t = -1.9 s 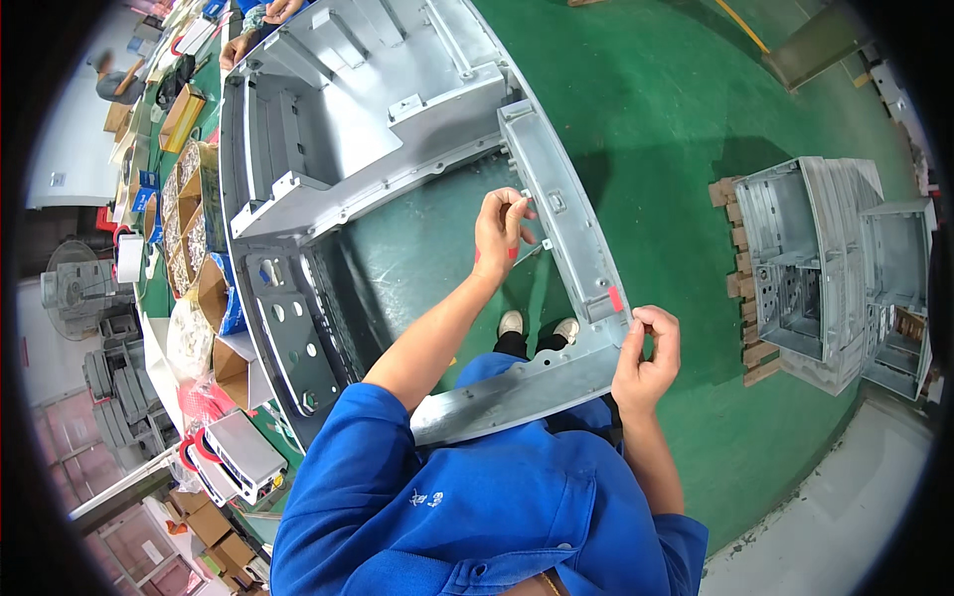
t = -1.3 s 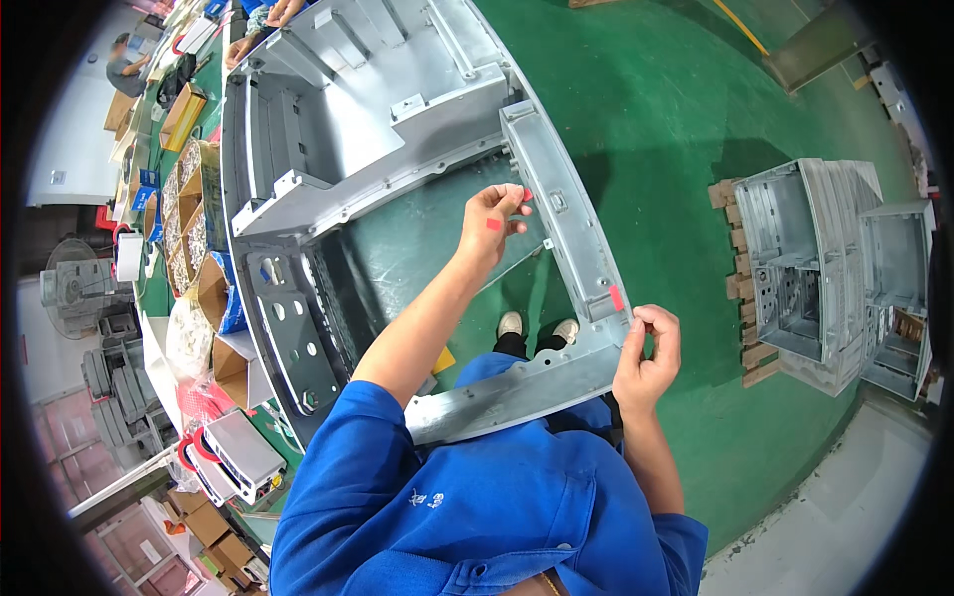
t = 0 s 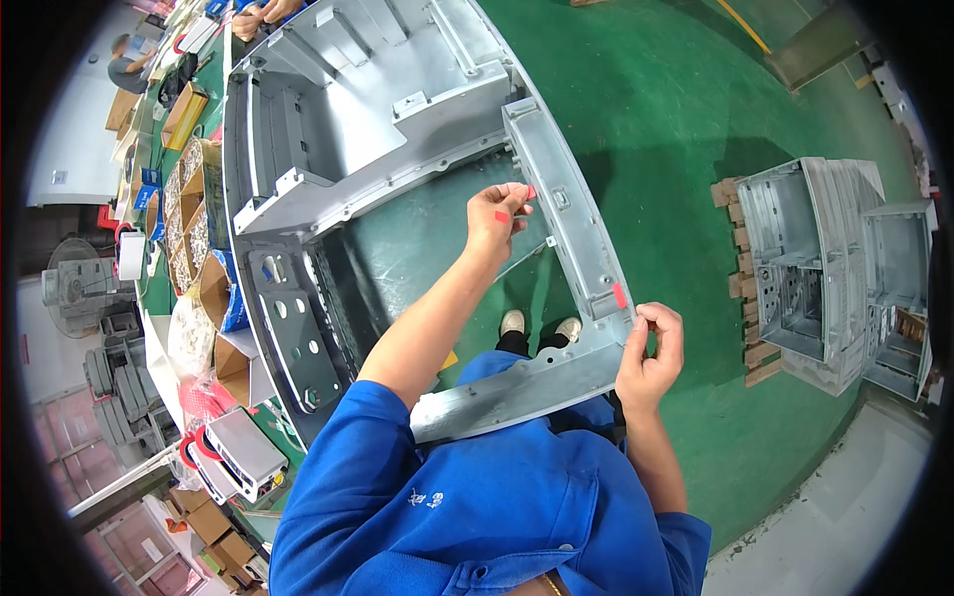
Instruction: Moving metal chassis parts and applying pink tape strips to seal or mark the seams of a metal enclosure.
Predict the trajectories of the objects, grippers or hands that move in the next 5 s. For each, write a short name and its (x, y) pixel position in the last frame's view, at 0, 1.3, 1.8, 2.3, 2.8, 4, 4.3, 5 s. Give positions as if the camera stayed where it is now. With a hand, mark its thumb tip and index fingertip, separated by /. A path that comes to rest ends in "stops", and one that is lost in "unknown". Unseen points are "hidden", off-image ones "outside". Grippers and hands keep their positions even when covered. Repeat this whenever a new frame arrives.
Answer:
small pink tape piece: (501, 218) (509, 217) (517, 224) (520, 227) (518, 222) (513, 240) (512, 245) (518, 231)

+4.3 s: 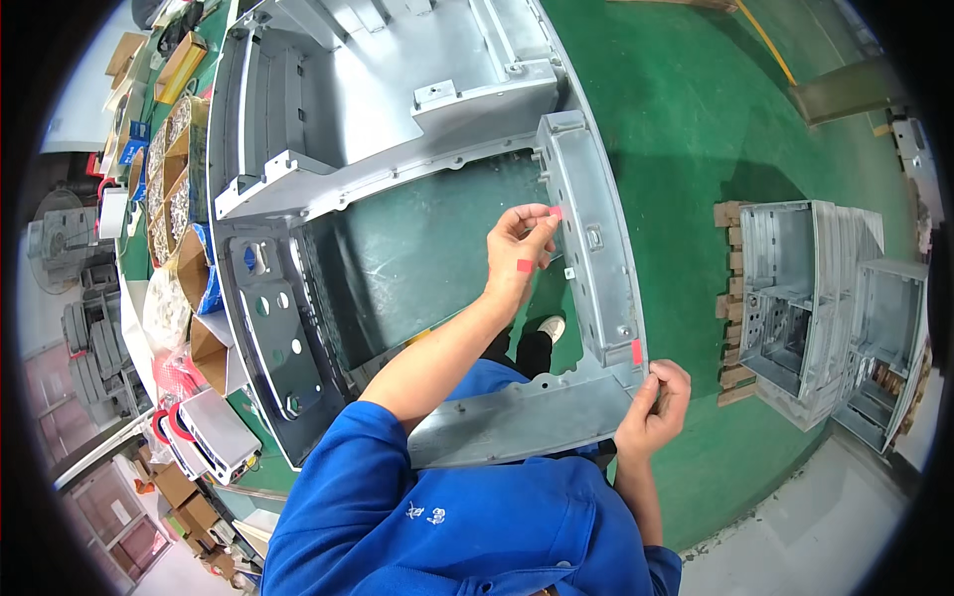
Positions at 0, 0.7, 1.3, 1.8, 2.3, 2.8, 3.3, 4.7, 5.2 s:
small pink tape piece: (525, 265) (531, 248) (536, 266) (518, 257) (506, 207) (510, 230) (515, 253) (550, 329) (576, 348)
left hand: (554, 218)/(549, 214) (544, 196)/(549, 205) (557, 214)/(557, 205) (546, 207)/(553, 202) (552, 204)/(552, 206) (556, 213)/(553, 210) (555, 217)/(554, 211) (589, 268)/(587, 249) (621, 324)/(621, 310)

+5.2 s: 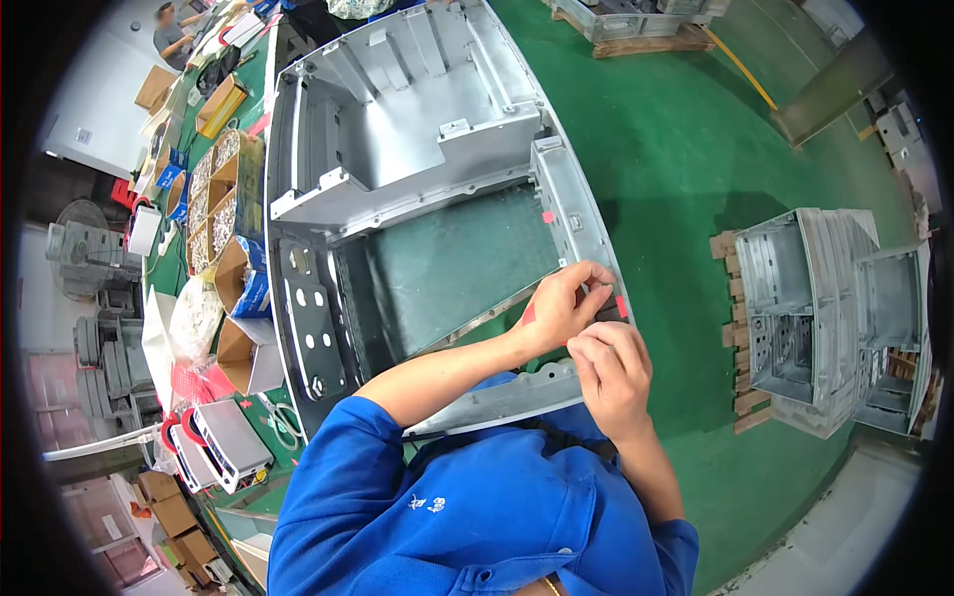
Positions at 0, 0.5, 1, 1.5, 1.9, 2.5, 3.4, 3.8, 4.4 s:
small pink tape piece: (570, 312) (593, 320) (585, 322) (560, 265) stops
left hand: (606, 290)/(605, 280) (581, 319)/(584, 318) (571, 318)/(577, 321) (556, 265)/(555, 269) stops
right hand: (577, 347)/(581, 341) (603, 323)/(606, 321) (599, 327)/(604, 314) (618, 335)/(631, 314) stops

